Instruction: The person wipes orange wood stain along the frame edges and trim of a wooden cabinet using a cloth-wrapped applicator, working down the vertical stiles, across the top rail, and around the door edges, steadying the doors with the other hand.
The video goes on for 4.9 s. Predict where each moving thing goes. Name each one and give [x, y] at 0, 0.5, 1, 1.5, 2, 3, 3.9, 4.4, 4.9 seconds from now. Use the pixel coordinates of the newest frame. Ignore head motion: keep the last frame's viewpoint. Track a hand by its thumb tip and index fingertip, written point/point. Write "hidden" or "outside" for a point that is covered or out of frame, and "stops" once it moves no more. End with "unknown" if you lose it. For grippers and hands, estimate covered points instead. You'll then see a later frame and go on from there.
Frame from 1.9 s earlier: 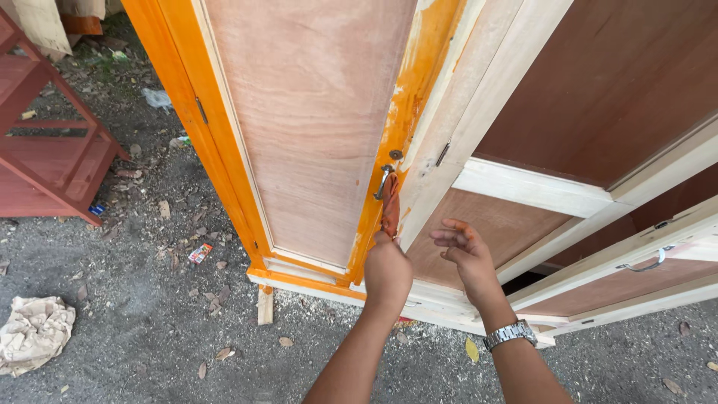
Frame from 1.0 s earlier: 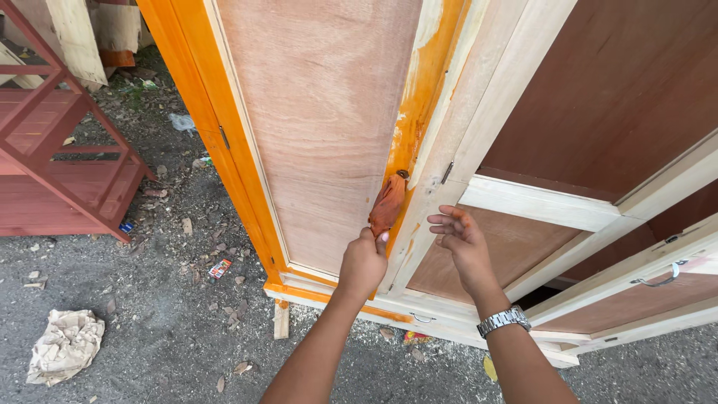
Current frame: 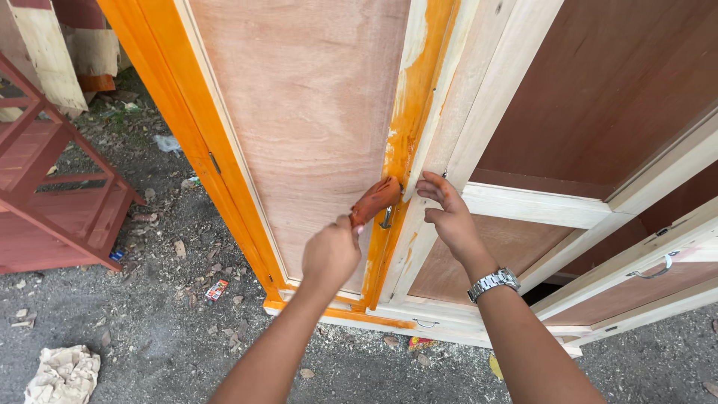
cloth-wrapped stain brush: [370, 208] [377, 211] [374, 215] [370, 193] [369, 164] [359, 221] [372, 267] [378, 253] [394, 192]
orange-framed cabinet door: [312, 168] [312, 169] [312, 170] [312, 172] [312, 170] [318, 171] [319, 173] [314, 134] [316, 93]
left hand: [358, 228]/[346, 230] [367, 232]/[356, 235] [368, 235]/[356, 237] [356, 219]/[345, 219] [350, 190]/[338, 187] [358, 240]/[349, 245] [367, 288]/[360, 288] [378, 273]/[370, 275] [396, 213]/[391, 215]
right hand: [428, 213]/[423, 175] [422, 215]/[415, 179] [422, 219]/[415, 178] [419, 221]/[413, 177] [417, 222]/[412, 179] [427, 259]/[423, 218] [409, 280]/[412, 238] [413, 254]/[416, 213] [416, 221]/[420, 179]

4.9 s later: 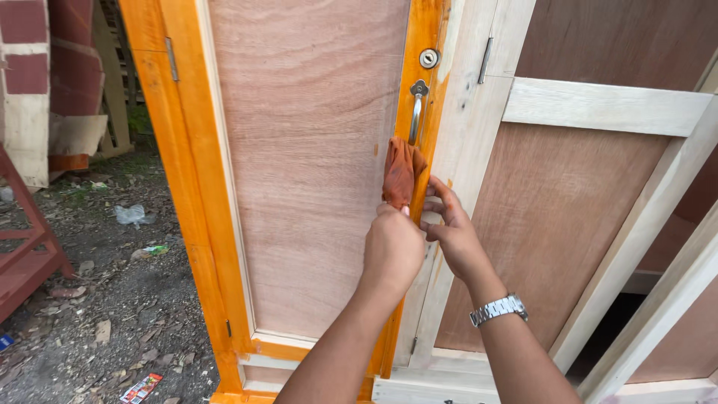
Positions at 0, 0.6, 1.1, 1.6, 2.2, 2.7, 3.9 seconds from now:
cloth-wrapped stain brush: [398, 185] [405, 175] [395, 195] [398, 210] [408, 181] [410, 174] [381, 281]
left hand: [403, 210]/[395, 220] [411, 216]/[400, 210] [390, 234]/[382, 217] [397, 254]/[381, 228] [406, 238]/[387, 206] [408, 220]/[390, 192] [376, 310]/[367, 290]
right hand: [427, 229]/[426, 176] [432, 227]/[429, 181] [444, 228]/[440, 189] [439, 234]/[438, 188] [436, 238]/[436, 191] [436, 235]/[438, 186] [431, 264]/[436, 221]

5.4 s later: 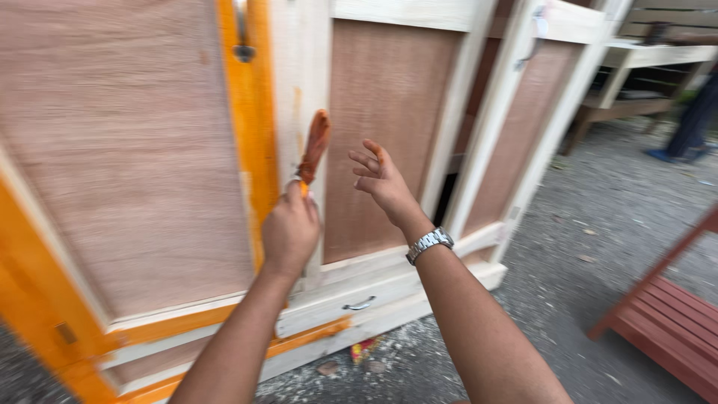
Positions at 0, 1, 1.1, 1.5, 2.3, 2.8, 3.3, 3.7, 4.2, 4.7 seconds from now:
cloth-wrapped stain brush: [311, 159] [456, 183] [455, 182] [426, 178] [255, 186] [261, 206] [261, 174] [267, 273] [222, 184] [246, 233]
orange-framed cabinet door: [101, 28] [101, 28] [101, 28] [101, 28] [101, 28] outside outside outside outside outside
left hand: [311, 194]/[299, 185] [445, 213]/[435, 213] [444, 213]/[435, 213] [419, 208]/[408, 211] [265, 218]/[263, 211] [262, 241]/[256, 243] [268, 215]/[260, 210] [264, 301]/[260, 294] [217, 229]/[199, 195] [248, 282]/[236, 247]
right hand: [358, 184]/[364, 143] [524, 228]/[540, 191] [526, 229]/[542, 192] [499, 221]/[512, 185] [352, 197]/[344, 169] [299, 218]/[285, 184] [291, 217]/[278, 185] [293, 221]/[277, 186] [292, 216]/[278, 183] [297, 221]/[278, 187]

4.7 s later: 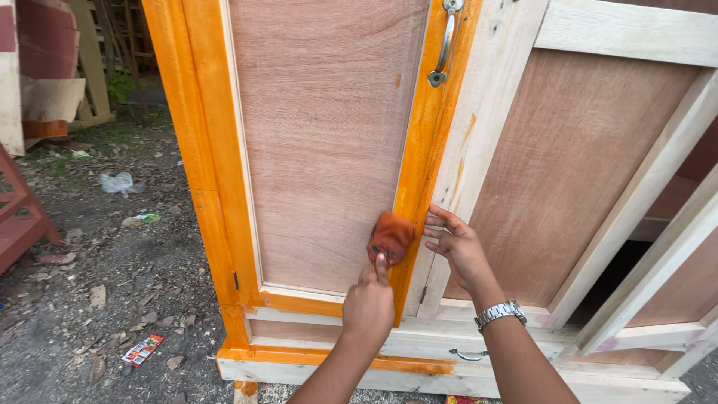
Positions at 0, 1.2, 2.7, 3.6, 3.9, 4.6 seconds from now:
cloth-wrapped stain brush: [388, 246] [399, 144] [373, 285] [357, 353] [366, 337] [384, 222]
orange-framed cabinet door: [328, 9] outside [321, 79] [325, 103] [326, 111] [324, 94]
left hand: [379, 292]/[376, 256] [403, 202]/[393, 163] [373, 330]/[368, 297] [357, 364]/[361, 367] [365, 343]/[373, 339] [378, 223]/[383, 232]
right hand: [440, 248]/[429, 209] [435, 247]/[421, 209] [431, 251]/[418, 209] [413, 302]/[404, 269] stops

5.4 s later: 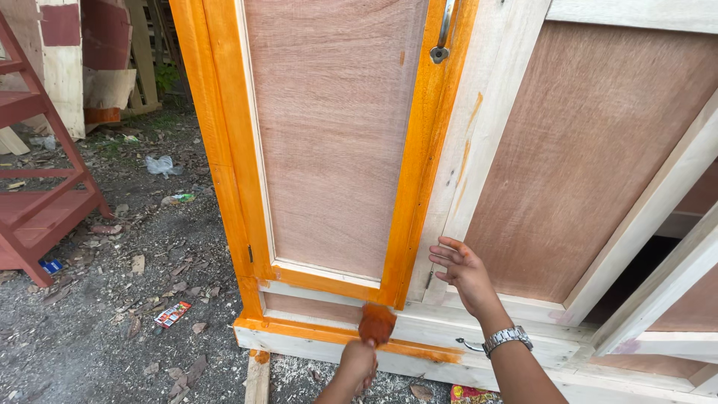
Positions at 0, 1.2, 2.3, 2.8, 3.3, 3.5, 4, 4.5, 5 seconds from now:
cloth-wrapped stain brush: [375, 330] [405, 241] [457, 36] outside outside outside outside outside outside
left hand: [377, 328]/[377, 351] [406, 236]/[406, 258] [443, 94]/[434, 61] [426, 37]/[421, 2] outside [441, 37]/outside outside outside outside
right hand: [448, 273]/[439, 239] [484, 199]/[482, 169] [518, 190]/[512, 156] [527, 176]/[522, 139] [528, 148]/[524, 109] [507, 150]/[503, 112] [510, 107]/[506, 72] outside outside

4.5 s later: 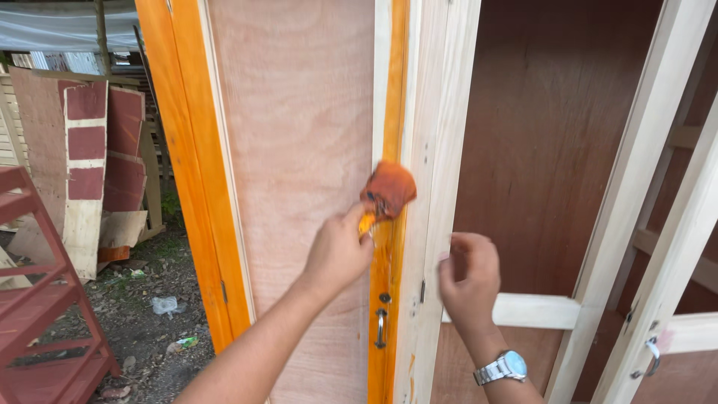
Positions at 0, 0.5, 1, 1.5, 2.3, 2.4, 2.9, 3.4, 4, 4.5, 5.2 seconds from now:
cloth-wrapped stain brush: [384, 199] [388, 179] [409, 74] outside outside outside outside outside outside outside outside
orange-framed cabinet door: [309, 290] [309, 290] [309, 290] [309, 290] [309, 290] [309, 290] [302, 240] [304, 243] [301, 248] stops
left hand: [363, 235]/[368, 205] [411, 217]/[404, 185] [424, 92]/[428, 76] outside outside outside outside outside outside outside outside
right hand: [450, 257]/[454, 240] [404, 196]/[404, 166] [479, 135]/[487, 122] [415, 104]/[417, 83] [415, 63]/[418, 34] [415, 63]/[420, 36] [406, 59]/[408, 33] [408, 74]/[411, 36] [409, 83]/[405, 44] [413, 101]/[405, 62] [428, 111]/[410, 74]

